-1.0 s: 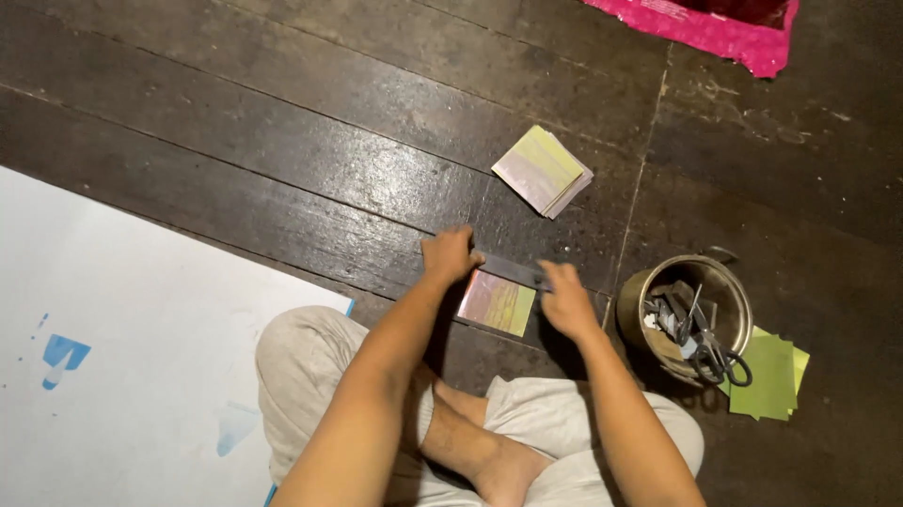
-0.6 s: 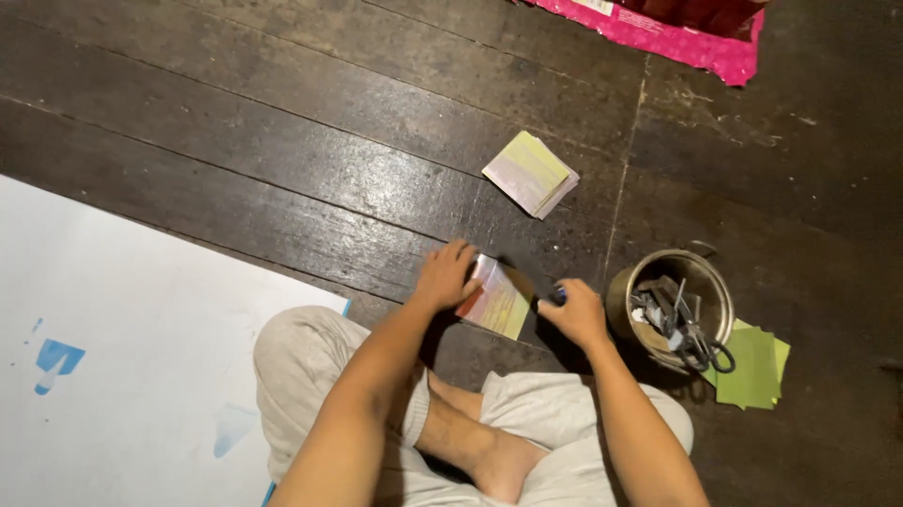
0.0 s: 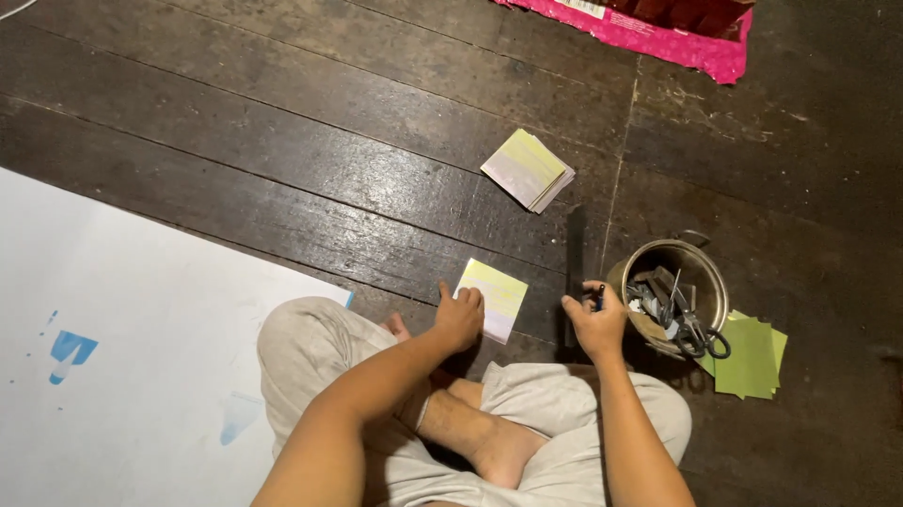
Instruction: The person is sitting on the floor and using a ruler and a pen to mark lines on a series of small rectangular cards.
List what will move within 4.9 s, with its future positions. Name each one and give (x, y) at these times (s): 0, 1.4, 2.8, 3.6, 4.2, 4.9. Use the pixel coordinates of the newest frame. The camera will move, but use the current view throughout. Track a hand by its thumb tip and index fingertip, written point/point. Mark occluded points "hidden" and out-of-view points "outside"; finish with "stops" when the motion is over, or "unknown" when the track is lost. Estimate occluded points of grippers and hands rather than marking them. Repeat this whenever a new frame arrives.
yellow and pink card: (491, 299) (490, 286) (455, 283) (455, 283) (455, 283) (484, 292)
metal ruler: (576, 268) (500, 275) (491, 276) (492, 278) (496, 273) (550, 243)
blue pen: (594, 299) (534, 290) (493, 289) (481, 283) (561, 295) (573, 273)
left hand: (474, 320)/(477, 300) (482, 304)/(464, 267) (458, 265)/(444, 252) (455, 261)/(443, 249) (458, 260)/(444, 247) (474, 290)/(472, 254)
right hand: (565, 301)/(582, 290) (514, 290)/(511, 276) (484, 289)/(492, 291) (472, 283)/(479, 285) (552, 289)/(552, 282) (549, 279)/(566, 261)

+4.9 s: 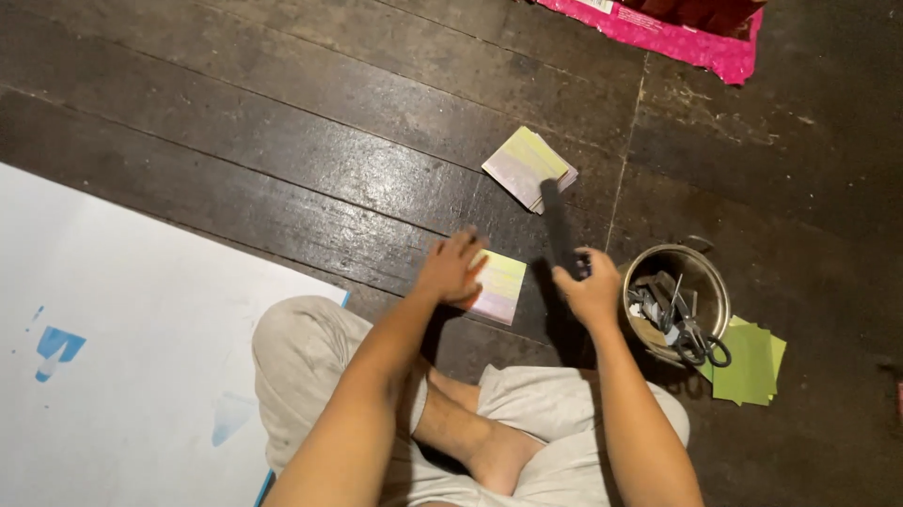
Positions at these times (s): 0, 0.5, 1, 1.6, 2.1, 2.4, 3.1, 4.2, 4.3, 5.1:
metal ruler: (559, 237) (588, 254) (565, 255) (510, 274) (500, 263) (499, 266) (501, 273) (500, 268) stops
blue pen: (581, 268) (612, 290) (588, 284) (551, 293) (547, 284) (549, 287) (498, 287) (497, 283) (497, 282) (577, 306)
left hand: (479, 282)/(478, 245) (481, 325)/(469, 280) (499, 293)/(470, 262) (489, 297)/(465, 259) (480, 280)/(470, 256) (467, 257)/(464, 234) (470, 262)/(452, 232) (469, 259)/(452, 230) (470, 259)/(452, 230) (470, 255)/(458, 223)
right hand: (557, 273)/(575, 255) (581, 291)/(604, 275) (563, 288)/(581, 271) (526, 292)/(521, 276) (517, 280)/(513, 270) (515, 281)/(516, 269) (488, 288)/(500, 292) (489, 282)/(497, 287) (488, 280)/(495, 285) (566, 304)/(569, 308)

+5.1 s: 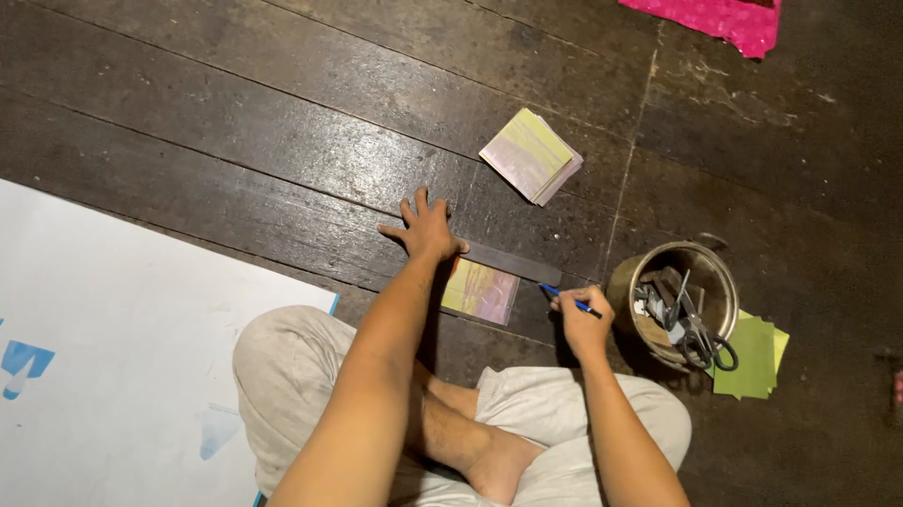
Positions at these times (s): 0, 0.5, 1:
yellow and pink card: (480, 290) (480, 290) (500, 302)
metal ruler: (497, 259) (531, 296) hidden
blue pen: (571, 300) (598, 313) (520, 301)
left hand: (459, 247)/(446, 212) (483, 283)/(492, 274) (488, 300)/(465, 271)
right hand: (560, 297)/(563, 302) (609, 293)/(610, 287) (508, 313)/(510, 299)

